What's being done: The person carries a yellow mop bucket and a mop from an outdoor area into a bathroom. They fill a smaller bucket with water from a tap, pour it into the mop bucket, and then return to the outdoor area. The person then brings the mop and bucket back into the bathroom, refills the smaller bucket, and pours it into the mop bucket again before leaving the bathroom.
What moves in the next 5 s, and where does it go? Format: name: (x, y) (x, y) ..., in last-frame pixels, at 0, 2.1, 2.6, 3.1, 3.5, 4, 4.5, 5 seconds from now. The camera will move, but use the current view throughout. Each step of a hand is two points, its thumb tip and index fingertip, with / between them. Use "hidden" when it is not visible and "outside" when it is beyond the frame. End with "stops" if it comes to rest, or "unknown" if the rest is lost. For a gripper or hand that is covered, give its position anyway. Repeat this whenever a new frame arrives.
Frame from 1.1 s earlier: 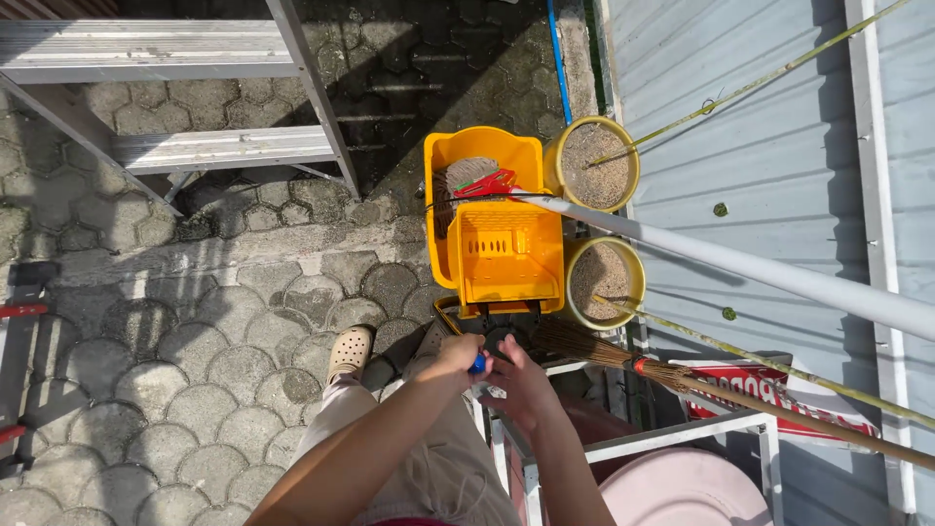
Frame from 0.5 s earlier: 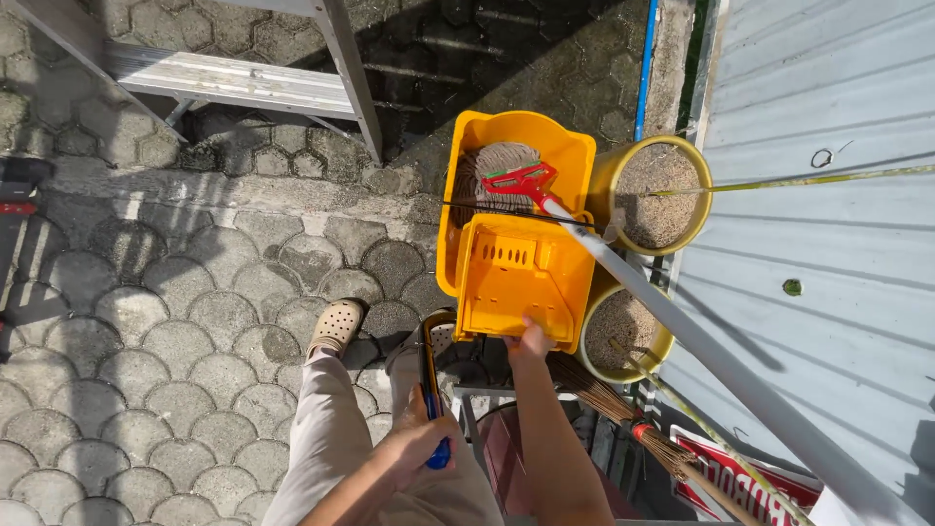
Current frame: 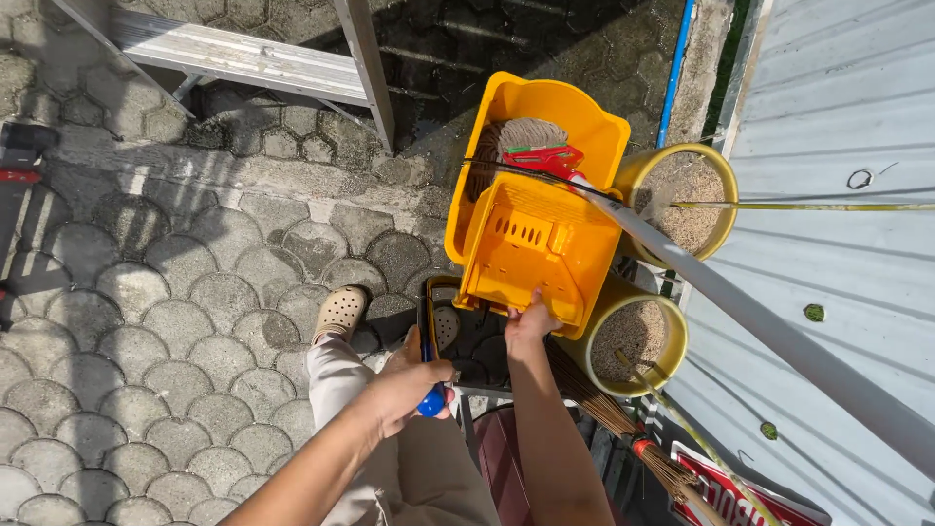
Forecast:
yellow mop bucket with wringer: (535, 207) outside outside outside outside outside outside outside
mop with red head and grey pole: (709, 281) outside outside outside outside outside hidden outside
right hand: (538, 289)/(553, 304) outside outside outside outside outside outside outside

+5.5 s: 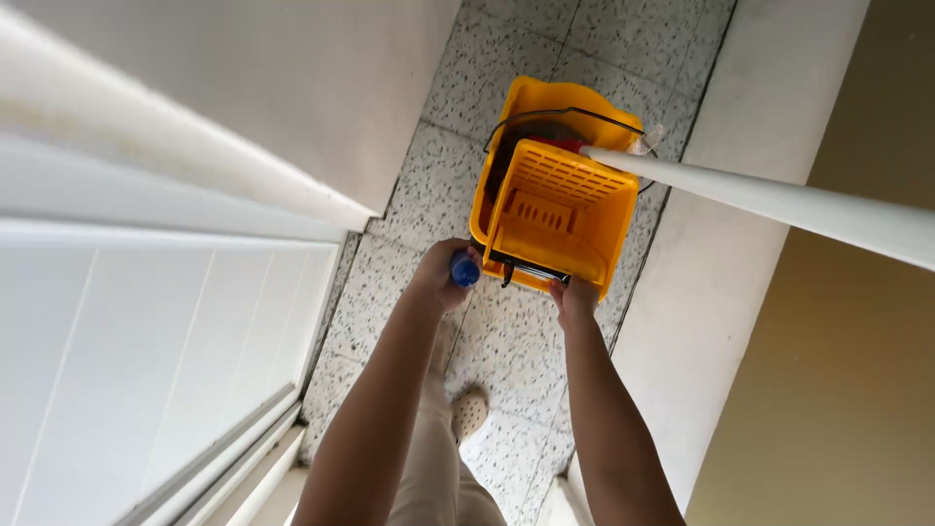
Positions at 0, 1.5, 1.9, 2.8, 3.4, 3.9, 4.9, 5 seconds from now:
yellow mop bucket with wringer: (558, 190) outside outside outside outside outside outside outside
mop with red head and grey pole: (738, 190) outside outside outside outside outside outside outside
left hand: (468, 242)/(470, 247) outside outside outside outside outside outside outside
right hand: (578, 273)/(577, 271) outside outside outside outside outside outside outside

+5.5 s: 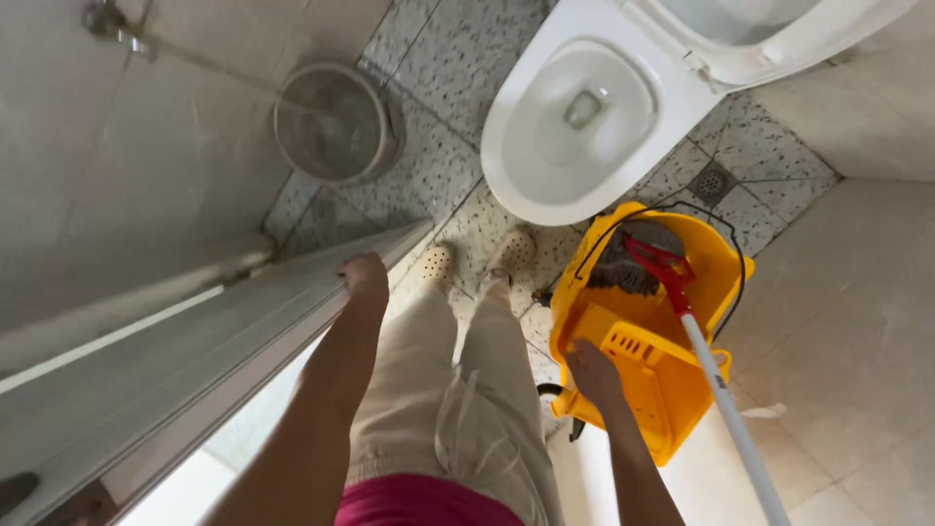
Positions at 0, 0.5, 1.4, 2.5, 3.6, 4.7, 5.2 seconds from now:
beige plastic pail: (336, 124) (336, 124) (336, 124) (336, 136) (498, 225) (616, 229) (643, 203)
white panelled door with metal knob: (205, 365) (220, 432) (191, 315) stops
chrome tap handle: (99, 19) (102, 17) (107, 14) (92, 43) stops
left hand: (374, 282)/(361, 265) (387, 338)/(377, 333) (302, 242)/(302, 240) (297, 159)/(298, 168) (438, 223)/(418, 224) (644, 269)/(629, 262) (730, 310)/(714, 298)
right hand: (565, 358)/(572, 345) (460, 259)/(461, 249) (132, 36)/(99, 4) (388, 118)/(396, 112) (563, 253)/(569, 248) (614, 259)/(611, 258) (642, 237)/(629, 229)

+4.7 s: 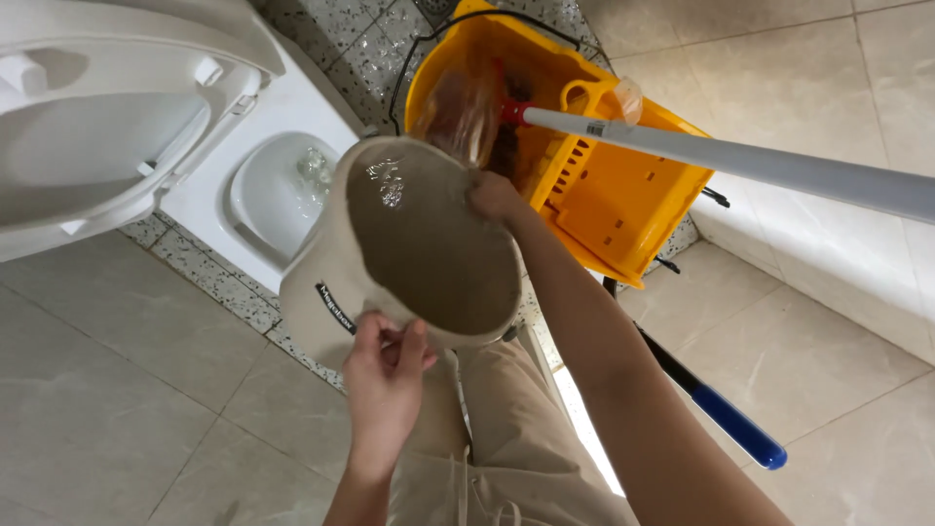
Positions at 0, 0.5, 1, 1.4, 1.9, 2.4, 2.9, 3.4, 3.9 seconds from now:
beige plastic pail: (409, 248) (368, 249) (327, 217) (299, 219) (282, 369) (281, 456) (309, 399) (324, 396) (304, 410)
left hand: (418, 326)/(407, 340) (473, 278)/(453, 293) (514, 249)/(481, 254) (516, 268)/(482, 276) (293, 463)/(278, 471) (316, 475)/(329, 472) (340, 421)/(345, 430) (345, 420)/(333, 418) (351, 421)/(355, 428)
right hand: (471, 193)/(472, 188) (443, 175)/(435, 179) (432, 157)/(422, 166) (426, 135)/(413, 138) (332, 244)/(331, 230) (291, 416)/(290, 393) (331, 403)/(331, 388) (309, 430)/(309, 417) (344, 398)/(346, 386)

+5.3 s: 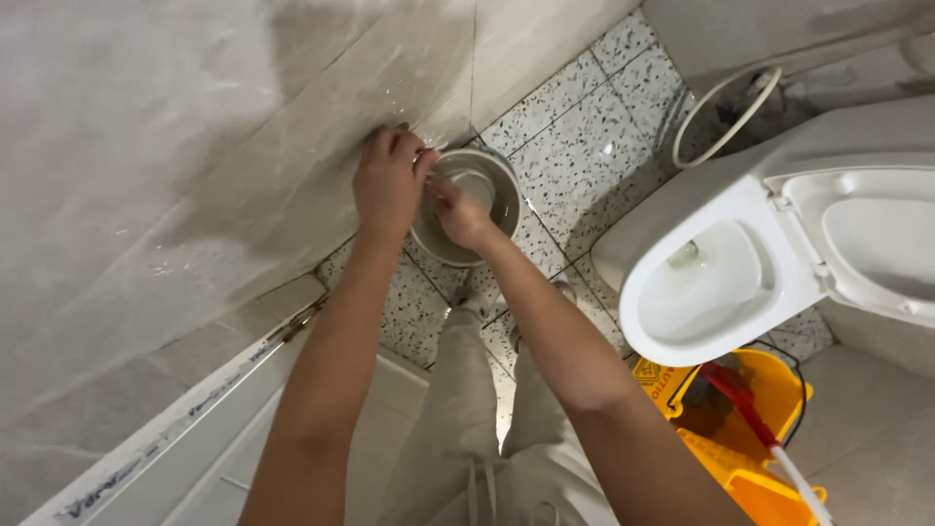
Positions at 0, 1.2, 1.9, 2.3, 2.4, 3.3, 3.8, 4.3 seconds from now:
white panelled door with metal knob: (248, 460) hidden outside outside outside (324, 139) stops
chrome tap handle: (400, 146) (452, 174) hidden hidden hidden hidden hidden hidden
left hand: (433, 156)/(418, 148) (631, 297)/(628, 296) outside outside outside outside unknown
right hand: (437, 201)/(427, 180) (658, 458)/(659, 453) outside outside (518, 520)/(509, 512) outside outside outside

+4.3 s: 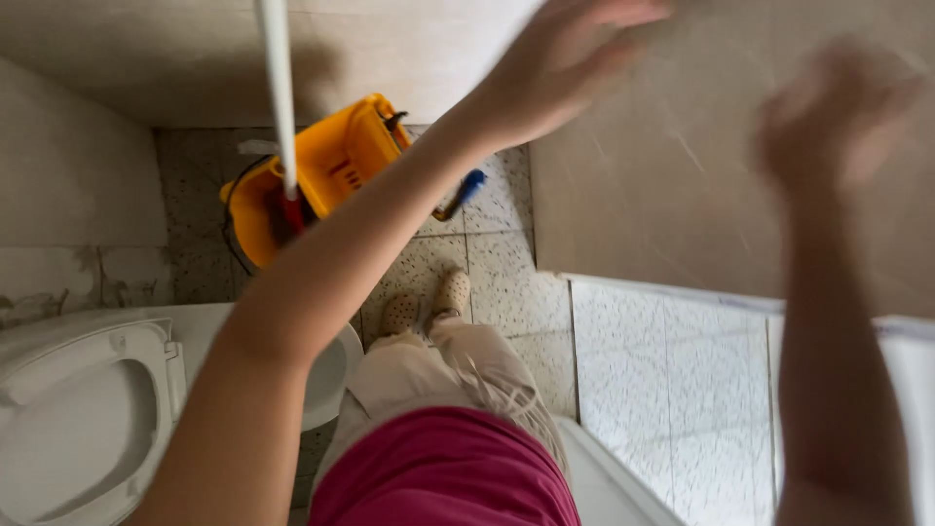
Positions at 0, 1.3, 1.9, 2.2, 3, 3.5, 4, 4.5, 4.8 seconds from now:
yellow mop bucket with wringer: (314, 175) (354, 219) (402, 268) (434, 300) (504, 346) (549, 365) (574, 384) (587, 400) (605, 398)
mop with red head and grey pole: (283, 117) (388, 107) (540, 207) (623, 298) (698, 355) (782, 372) (901, 418) (922, 441) outside
left hand: (633, 43)/(655, 15) (496, 269)/(482, 266) (493, 420)/(490, 415) (516, 455)/(513, 451) (696, 456)/(689, 462) (750, 493)/(745, 489) (722, 513)/(703, 513) (732, 508)/(730, 505) (764, 510)/(761, 508)
right hand: (727, 150)/(742, 133) (398, 180)/(379, 175) (512, 222)/(467, 225) (575, 312)/(563, 304) (646, 378)/(636, 370) (710, 388)/(708, 376) (781, 437)/(769, 422) (819, 450)/(804, 437) (844, 451)/(828, 436)

